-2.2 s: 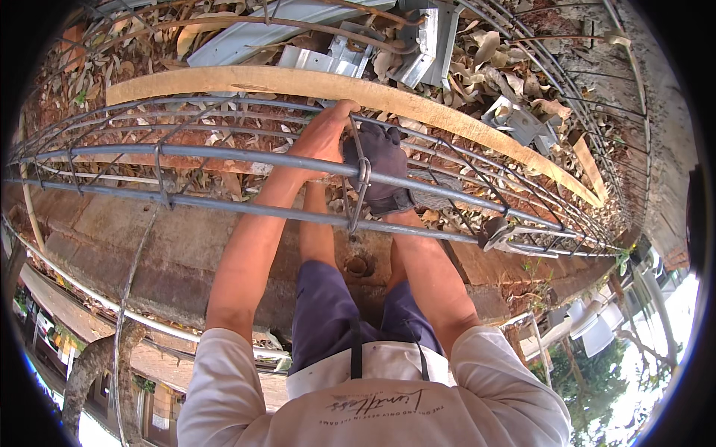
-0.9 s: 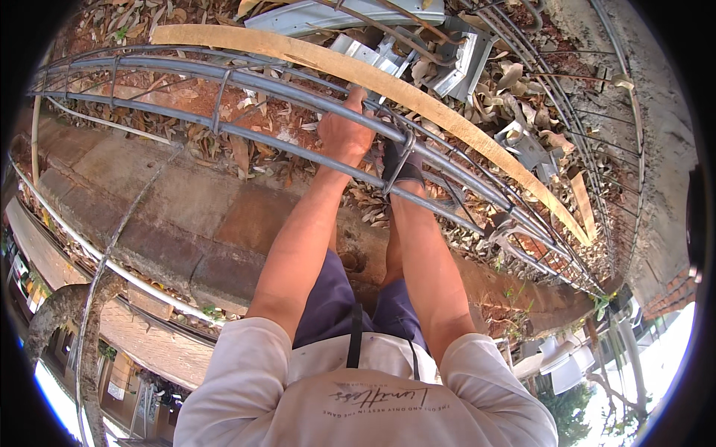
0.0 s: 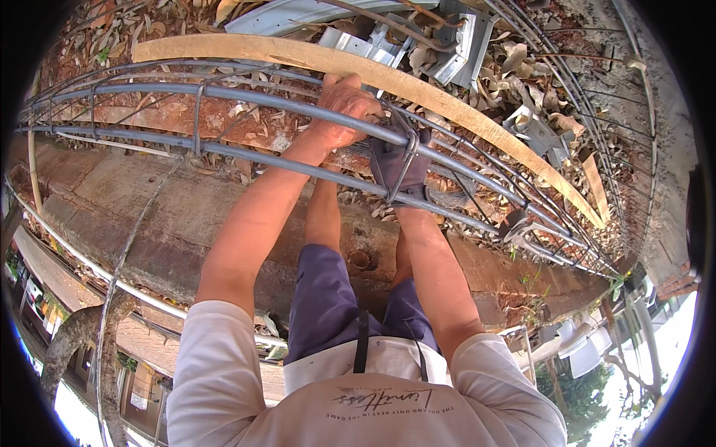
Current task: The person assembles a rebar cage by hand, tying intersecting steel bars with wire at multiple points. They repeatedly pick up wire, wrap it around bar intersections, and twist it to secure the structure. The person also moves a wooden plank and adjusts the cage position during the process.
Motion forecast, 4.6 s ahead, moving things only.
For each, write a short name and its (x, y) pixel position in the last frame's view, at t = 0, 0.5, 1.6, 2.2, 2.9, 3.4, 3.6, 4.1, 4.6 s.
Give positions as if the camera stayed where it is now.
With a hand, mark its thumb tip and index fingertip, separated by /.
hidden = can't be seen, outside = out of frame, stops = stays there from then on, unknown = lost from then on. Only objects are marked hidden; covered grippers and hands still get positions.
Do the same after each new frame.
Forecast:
steel tying pliers: (528, 234) (528, 234) (528, 234) (442, 280) (390, 170) (377, 163) (376, 159) (382, 164) (383, 164)
left hand: (370, 120)/(375, 118) (365, 119)/(368, 120) (343, 104)/(341, 106) (363, 121)/(369, 104) (369, 119)/(384, 117) (365, 124)/(388, 120) (362, 128)/(388, 121) (365, 126)/(385, 111) (363, 129)/(383, 122)
right hand: (371, 135)/(381, 124) (389, 131)/(384, 113) (537, 244)/(563, 215) (452, 313)/(451, 313) (419, 225)/(432, 217) (428, 228)/(439, 207) (437, 228)/(445, 196) (413, 224)/(429, 217) (415, 228)/(434, 227)

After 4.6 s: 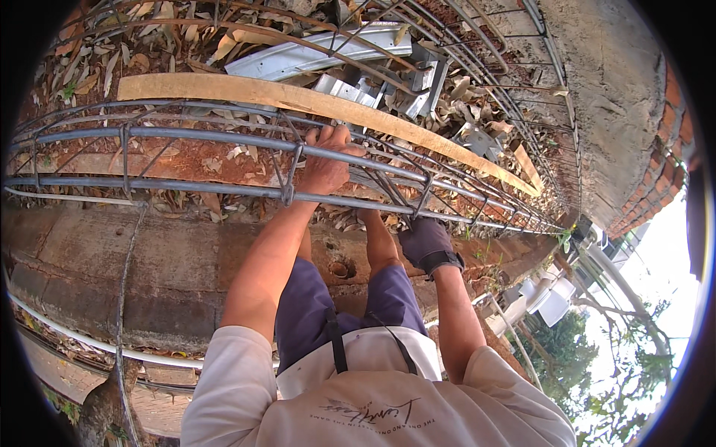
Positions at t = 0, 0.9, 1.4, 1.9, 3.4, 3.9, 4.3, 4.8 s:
steel tying pliers: (387, 190) (387, 193) (386, 188) (386, 187) (385, 186) (389, 186) (396, 189) (408, 194)
left hand: (347, 159)/(363, 152) (343, 160)/(360, 151) (349, 163)/(369, 147) (357, 159)/(368, 143) (334, 152)/(342, 141) stops
right hand: (404, 231)/(414, 228) (402, 233)/(408, 213) (410, 220)/(417, 196) (410, 227)/(417, 207) (391, 217)/(411, 202) (404, 215)/(406, 201) (411, 225)/(415, 224) (420, 223)/(426, 211)

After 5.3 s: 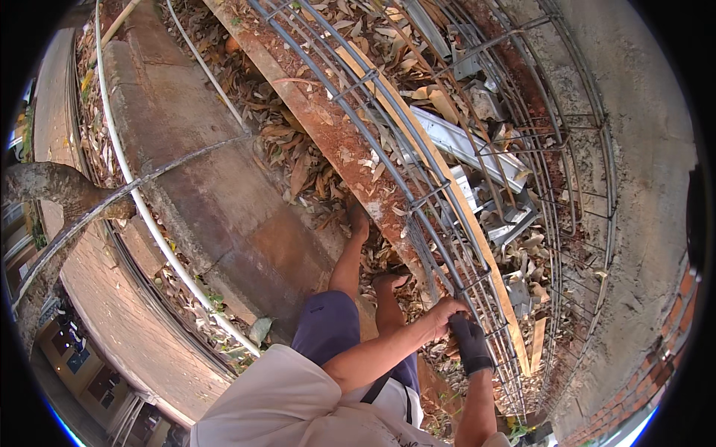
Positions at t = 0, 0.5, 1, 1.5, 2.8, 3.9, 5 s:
long wooden plank: (468, 218) (468, 218) (468, 218) (468, 218) (468, 218) (468, 218) (461, 246)
steel tying pliers: (459, 313) (465, 310) (472, 307) (463, 314) (454, 316) (418, 366) hidden
long rebar cage: (425, 201) (411, 172) (397, 164) (423, 188) (426, 189) (497, 287) (498, 380)
left hand: (471, 306)/(472, 310) (476, 278)/(479, 283) (476, 268)/(473, 278) (475, 272)/(480, 271) (468, 279)/(464, 282) (379, 186)/(359, 182) (364, 321)/(365, 312)
right hand: (450, 325)/(451, 329) (450, 327)/(461, 321) (462, 313)/(458, 317) (470, 316)/(458, 328) (442, 326)/(448, 333) (409, 367)/(416, 364) (500, 313)/(505, 299)

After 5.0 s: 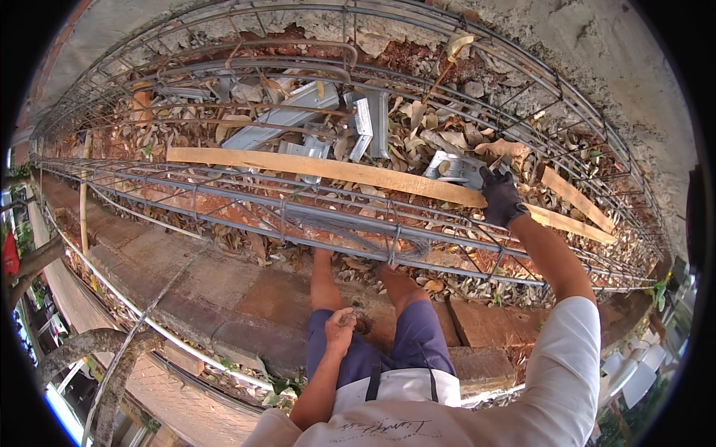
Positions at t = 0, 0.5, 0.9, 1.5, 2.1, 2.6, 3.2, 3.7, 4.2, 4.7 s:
long wooden plank: (414, 184) (469, 198) (327, 297) outside (436, 432) (370, 413) (397, 348) (387, 352) (397, 362) (436, 264)
long rebar cage: (285, 215) (285, 215) (285, 215) (285, 215) (325, 169) (331, 147) (316, 144) (310, 115) (323, 120) (216, 165)
left hand: (353, 318)/(351, 309) (310, 254)/(306, 239) (77, 268)/(97, 168) outside (350, 242)/(359, 211) (353, 230)/(349, 188) (346, 247)/(328, 221) (339, 217)/(329, 197) (360, 278)/(393, 246) unknown
right hand: (490, 210)/(486, 192) (542, 239)/(544, 221) (495, 336)/(534, 304) outside outside outside (351, 394)/(366, 396) (369, 344)/(388, 342) (398, 331)/(412, 327) (332, 318)/(346, 310)

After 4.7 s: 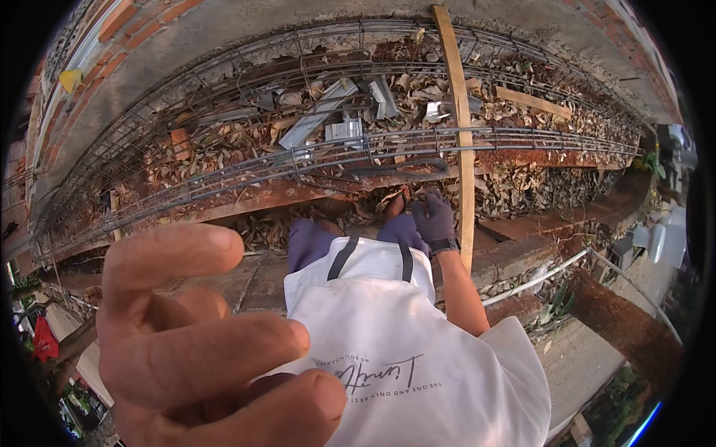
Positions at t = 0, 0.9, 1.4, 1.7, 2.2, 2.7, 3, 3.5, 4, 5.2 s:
bundle of tie wire: (397, 170) (392, 174) (392, 205) (282, 167) (152, 200) (171, 185) (175, 183) (176, 175) (174, 175) (169, 202)
left hand: (323, 369)/(336, 384) (286, 276)/(283, 270) (312, 262)/(308, 251) (306, 222)/(284, 184) (130, 185)/(136, 186) (154, 169)/(164, 167) (154, 179)/(160, 178) (155, 169)/(162, 167) (151, 173)/(160, 171) (146, 201)/(155, 197)
right hand: (414, 201)/(419, 196) (395, 170)/(394, 164) (397, 217)/(399, 210) (285, 193)/(287, 184) (181, 225)/(174, 192) (146, 235)/(155, 218) (174, 136)/(184, 151) (238, 54)/(243, 54) (225, 117)/(225, 105) (187, 84)/(189, 91)

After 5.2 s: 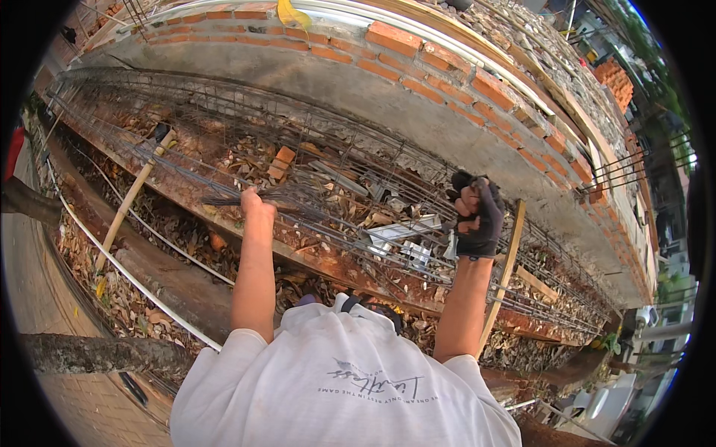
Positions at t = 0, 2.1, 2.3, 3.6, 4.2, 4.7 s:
bundle of tie wire: (266, 205) (270, 409) (267, 399) hidden hidden hidden
left hand: (253, 185)/(256, 189) (271, 417)/(260, 410) (272, 400)/(257, 400) (369, 258)/(367, 252) (307, 201)/(316, 208) (300, 160)/(311, 163)
right hand: (484, 190)/(478, 192) (423, 189)/(410, 170) (414, 210)/(394, 192) (419, 256)/(417, 256) (384, 248)/(382, 237) (365, 306)/(371, 298)

